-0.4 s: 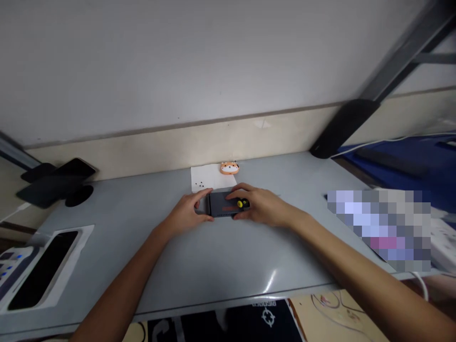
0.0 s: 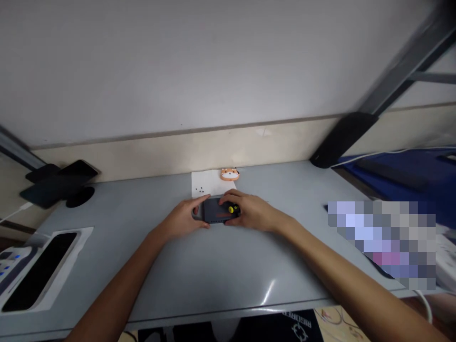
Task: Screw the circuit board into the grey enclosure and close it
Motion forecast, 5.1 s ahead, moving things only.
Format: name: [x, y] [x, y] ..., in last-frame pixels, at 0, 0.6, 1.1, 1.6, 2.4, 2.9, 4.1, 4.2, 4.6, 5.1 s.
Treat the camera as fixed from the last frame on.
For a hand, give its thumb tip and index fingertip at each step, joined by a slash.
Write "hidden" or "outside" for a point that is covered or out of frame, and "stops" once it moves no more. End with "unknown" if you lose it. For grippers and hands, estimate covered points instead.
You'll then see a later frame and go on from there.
grey enclosure: [217, 210] [222, 210] [221, 209] [219, 203] stops
black and yellow screwdriver: [234, 209] [264, 181] [229, 185] [226, 187] [233, 190] [236, 185] [250, 184] stops
left hand: [209, 227]/[211, 195] [212, 220]/[215, 202] [210, 211]/[215, 202] [207, 200]/[212, 200] [208, 207]/[203, 194] [205, 205]/[205, 204] [202, 202]/[206, 202] [209, 203]/[213, 203] [222, 198]/[226, 196] [221, 200]/[225, 198]
right hand: [228, 224]/[220, 205] [286, 161]/[267, 170] [237, 180]/[229, 183] [233, 183]/[227, 186] [247, 175]/[237, 186] [251, 172]/[241, 181] [265, 164]/[258, 177] [263, 165]/[257, 178] [262, 168]/[255, 179] [259, 168]/[255, 179]

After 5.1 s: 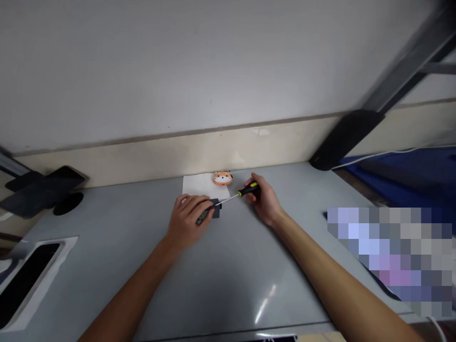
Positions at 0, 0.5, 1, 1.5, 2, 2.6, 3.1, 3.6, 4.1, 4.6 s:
grey enclosure: [208, 210] [209, 210] [209, 210] [210, 209] [210, 209] [210, 210] [219, 221] [226, 233] [226, 232] [218, 214]
black and yellow screwdriver: [241, 193] [241, 192] [241, 192] [242, 192] [242, 192] [244, 191] [234, 187] [214, 198] [230, 185] [248, 172]
left hand: [209, 209]/[214, 206] [209, 208]/[212, 206] [209, 209]/[213, 202] [210, 210]/[215, 202] [212, 210]/[217, 205] [209, 212]/[217, 207] [211, 220]/[214, 210] [219, 225]/[222, 222] [217, 253]/[228, 219] [206, 211]/[209, 221]
right hand: [251, 173]/[247, 185] [252, 173]/[247, 186] [251, 175]/[247, 186] [252, 174]/[248, 184] [253, 174]/[249, 184] [255, 174]/[251, 184] [244, 176]/[235, 184] [221, 199]/[213, 196] [242, 177]/[232, 182] [266, 164]/[257, 171]

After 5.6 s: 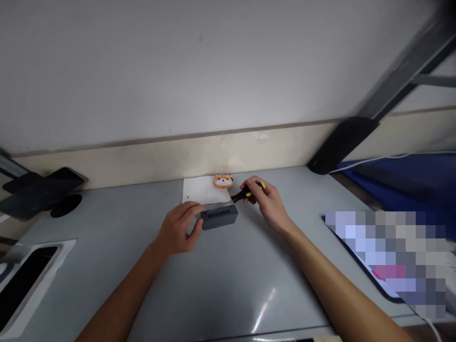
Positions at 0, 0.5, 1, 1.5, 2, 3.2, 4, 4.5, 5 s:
grey enclosure: [219, 217] [219, 216] [219, 216] [219, 217] [209, 217] [211, 222] stops
black and yellow screwdriver: [239, 196] [237, 196] [239, 193] [216, 193] [211, 197] [243, 197] stops
left hand: [199, 221]/[208, 212] [200, 222]/[207, 215] [201, 222]/[206, 215] [207, 224]/[207, 218] [203, 225]/[210, 215] [210, 221]/[217, 210] stops
right hand: [247, 180]/[241, 190] [247, 180]/[242, 190] [250, 177]/[244, 187] [225, 188]/[219, 191] [217, 194]/[211, 193] [255, 185]/[251, 190] [257, 186]/[253, 189] stops

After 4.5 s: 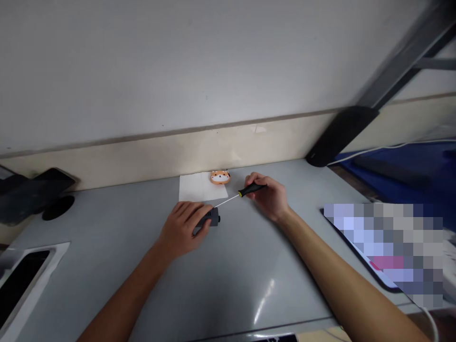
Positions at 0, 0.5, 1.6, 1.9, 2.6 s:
black and yellow screwdriver: [242, 193] [242, 194] [243, 182] [249, 181] [265, 201]
left hand: [206, 220]/[213, 209] [206, 219]/[214, 210] [204, 221]/[209, 206] [190, 220]/[191, 212] [199, 212]/[202, 209]
right hand: [255, 181]/[251, 185] [256, 182]/[251, 186] [257, 173]/[253, 176] [264, 166]/[255, 174] [281, 173]/[270, 192]

